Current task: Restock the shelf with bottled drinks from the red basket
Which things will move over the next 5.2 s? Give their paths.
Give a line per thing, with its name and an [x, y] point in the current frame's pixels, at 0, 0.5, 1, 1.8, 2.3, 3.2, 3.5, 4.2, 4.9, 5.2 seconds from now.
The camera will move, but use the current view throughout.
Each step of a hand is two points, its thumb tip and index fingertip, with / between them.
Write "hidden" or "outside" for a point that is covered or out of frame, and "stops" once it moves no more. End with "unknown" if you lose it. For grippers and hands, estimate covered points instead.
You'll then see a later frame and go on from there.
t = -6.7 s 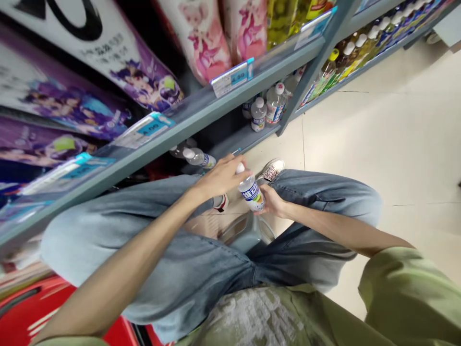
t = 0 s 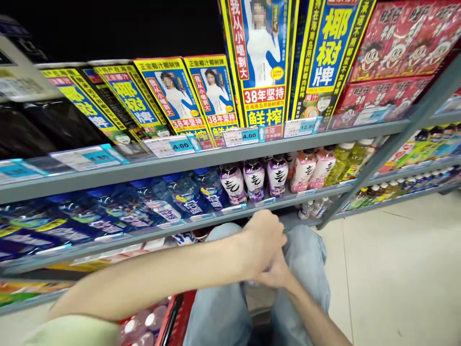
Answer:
clear drink bottle with blue and white label: hidden [300, 249] [298, 210] [306, 224] [304, 228] [305, 232] [302, 240] [307, 230] [307, 246] [312, 249]
left hand: [287, 253]/[263, 252] [314, 213]/[318, 225] unknown
right hand: [244, 279]/[252, 244] [321, 234]/[298, 225] [306, 194]/[295, 186] [310, 188]/[299, 194] [306, 192]/[296, 198] [308, 197]/[298, 203] [296, 206]/[290, 213] [302, 198]/[301, 203] [299, 205]/[303, 213] [305, 209]/[310, 215]

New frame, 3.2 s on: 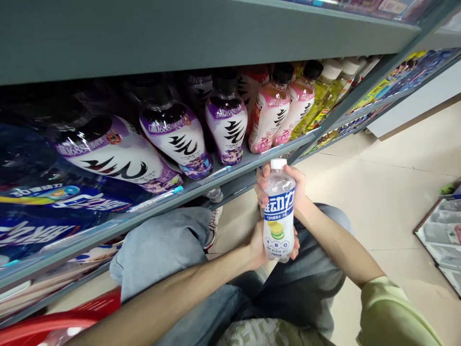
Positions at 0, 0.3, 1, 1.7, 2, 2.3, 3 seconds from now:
clear drink bottle with blue and white label: [279, 211] [277, 222] [277, 203] [279, 222] [283, 220] [277, 207] [279, 223]
left hand: [279, 218]/[296, 235] [282, 221]/[298, 240] [266, 219]/[286, 220] [273, 233]/[289, 242] [272, 231]/[290, 238] [258, 222]/[268, 219] [271, 221]/[294, 240]
right hand: [284, 166]/[267, 176] [269, 184]/[260, 195] [272, 166]/[270, 172] [269, 178]/[274, 186] [276, 179]/[281, 185] [274, 178]/[278, 176] [268, 185]/[264, 184]

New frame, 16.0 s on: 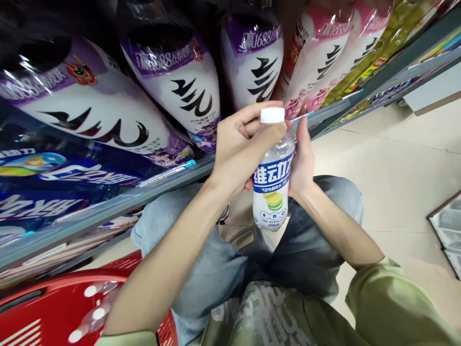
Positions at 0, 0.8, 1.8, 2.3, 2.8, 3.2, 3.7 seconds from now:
clear drink bottle with blue and white label: [272, 174] [266, 191] [272, 194] stops
left hand: [291, 126]/[285, 106] [279, 122]/[282, 139] [278, 121]/[286, 147] [282, 122]/[287, 147] [278, 120]/[285, 148] [275, 121]/[282, 146] [279, 126]/[280, 147]
right hand: [291, 121]/[254, 146] [254, 155]/[249, 164] [262, 162]/[255, 169] [261, 164]/[254, 168] [261, 163]/[249, 167] [260, 167]/[250, 169] [259, 167]/[248, 167]

